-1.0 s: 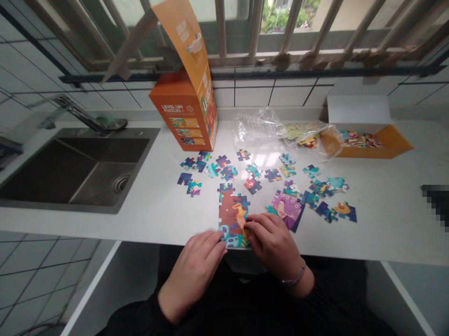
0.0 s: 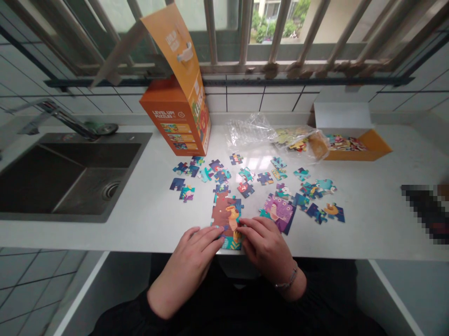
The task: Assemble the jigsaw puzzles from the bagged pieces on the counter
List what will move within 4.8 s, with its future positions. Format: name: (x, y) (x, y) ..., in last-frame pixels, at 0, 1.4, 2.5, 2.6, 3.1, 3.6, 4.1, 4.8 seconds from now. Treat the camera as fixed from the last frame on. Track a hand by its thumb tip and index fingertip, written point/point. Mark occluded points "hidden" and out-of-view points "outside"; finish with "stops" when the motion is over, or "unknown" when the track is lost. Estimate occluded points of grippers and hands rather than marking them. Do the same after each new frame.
dark blue and brown puzzle piece: (265, 178) (265, 178) (243, 189) (241, 189) (235, 201) (242, 204) (231, 193) (230, 191)
puzzle piece with red creature: (246, 189) (246, 189) (246, 189) (246, 189) (246, 189) (246, 189) (250, 188) (256, 188)
left hand: (212, 249)/(228, 241) (231, 250)/(236, 230) (230, 251)/(234, 230) (230, 251)/(234, 231) (230, 250)/(233, 230) stops
right hand: (245, 236)/(237, 231) (256, 225)/(248, 214) (248, 195)/(250, 187) (245, 195)/(246, 187) (240, 192)/(229, 187) (247, 210)/(241, 202) (236, 193)/(230, 196) (251, 189)/(244, 187)

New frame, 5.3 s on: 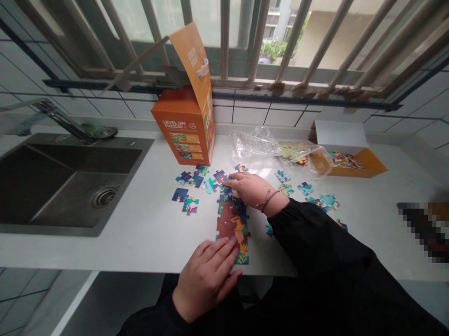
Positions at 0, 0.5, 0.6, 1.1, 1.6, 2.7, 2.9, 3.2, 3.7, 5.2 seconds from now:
blue and pink puzzle piece: (229, 185) (235, 188) (237, 186) (244, 176) stops
left hand: (238, 269)/(242, 250) (236, 267)/(241, 249) (236, 267)/(242, 249) (236, 268)/(243, 249) (236, 267)/(242, 249) (239, 274)/(239, 260) (238, 274)/(238, 262) (240, 273)/(241, 259) (240, 268)/(245, 258) (242, 269)/(246, 248)
right hand: (236, 188)/(224, 185) (243, 185)/(231, 184) (238, 188)/(227, 189) (241, 207)/(236, 201) (239, 207)/(234, 210) (281, 237)/(268, 226) (305, 249)/(295, 238) (307, 247)/(301, 236) (296, 248)/(290, 234) (346, 240)/(357, 228)

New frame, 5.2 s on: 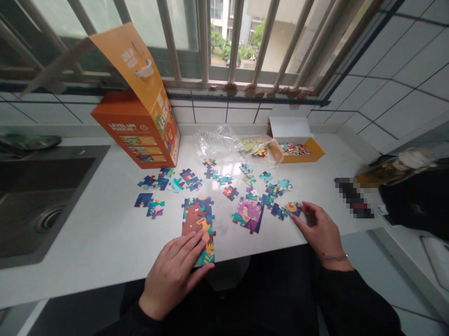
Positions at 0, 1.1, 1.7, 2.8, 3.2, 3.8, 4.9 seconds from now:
puzzle piece with orange moon: (293, 208) (203, 194) stops
left hand: (206, 260)/(208, 240) (207, 266)/(204, 241) (207, 265)/(204, 240) (207, 265)/(205, 242) (207, 265)/(204, 242) (208, 264)/(206, 240) (143, 186)/(139, 183)
right hand: (293, 216)/(302, 204) (206, 191)/(204, 190) (201, 193)/(201, 188) (192, 196)/(189, 181) (201, 193)/(201, 195) (201, 191)/(202, 193) (208, 179)/(206, 179)

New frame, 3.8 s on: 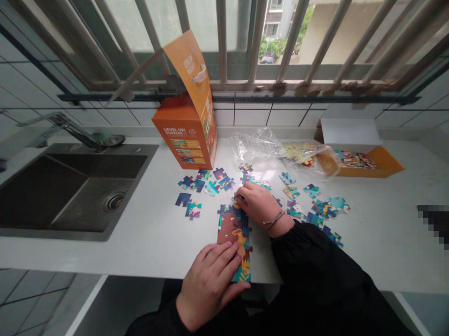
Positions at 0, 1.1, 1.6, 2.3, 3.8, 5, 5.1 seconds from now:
navy puzzle piece with red tab: (187, 182) (186, 180) (223, 194) (242, 193) (240, 190) (260, 252) (260, 259)
left hand: (249, 283)/(246, 254) (185, 184)/(182, 181) (217, 186)/(216, 186) (236, 187)/(233, 187) (234, 188)/(237, 185) (241, 201)/(244, 201) (242, 205)/(245, 205)
right hand: (239, 197)/(239, 199) (248, 185)/(246, 186) (248, 182)/(243, 187) (254, 176)/(245, 194) (242, 189)/(243, 190) (265, 258)/(260, 240) (266, 266)/(260, 247)

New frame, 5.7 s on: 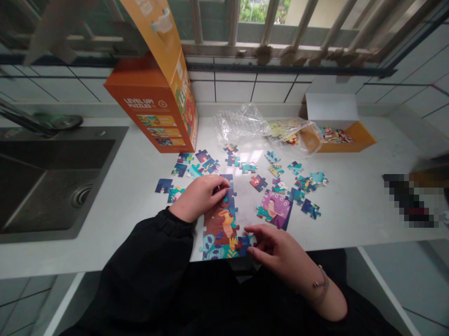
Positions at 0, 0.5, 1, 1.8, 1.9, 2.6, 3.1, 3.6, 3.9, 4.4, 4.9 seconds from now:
navy puzzle piece with red tab: (245, 245) (249, 249) (248, 234) (252, 237) (253, 236) (246, 228) (244, 226) (246, 236) (252, 232) (257, 225) (257, 225)
purple dinosaur puzzle section: (275, 209) (275, 209) (275, 209) (275, 209) (275, 209) (275, 209) (275, 209) (275, 209) (275, 209) (281, 204) (285, 206)
right hand: (250, 251)/(244, 232) (252, 245)/(249, 239) (254, 240)/(249, 220) (256, 233)/(253, 228) (256, 230)/(249, 226) (241, 223)/(240, 218) (242, 225)/(239, 217) (250, 244)/(242, 230) (263, 245)/(258, 241) (273, 232)/(266, 225) (295, 226)/(282, 222)

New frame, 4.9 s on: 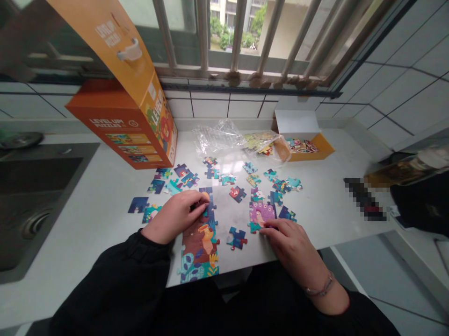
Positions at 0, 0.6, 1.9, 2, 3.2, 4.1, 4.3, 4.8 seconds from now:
navy puzzle piece with red tab: (237, 239) (234, 239) (321, 209) stops
left hand: (207, 204)/(208, 207) (195, 265)/(207, 258) (185, 265)/(194, 255) (184, 262)/(190, 250) (181, 251)/(171, 270) (181, 253)/(172, 272) (181, 253)/(172, 272) (142, 233)/(140, 237)
right hand: (273, 236)/(262, 233) (241, 248)/(237, 241) (244, 246)/(240, 244) (236, 251)/(229, 250) (236, 248)/(239, 259) (236, 248)/(240, 258) (236, 249)/(240, 258) (236, 252)/(240, 261)

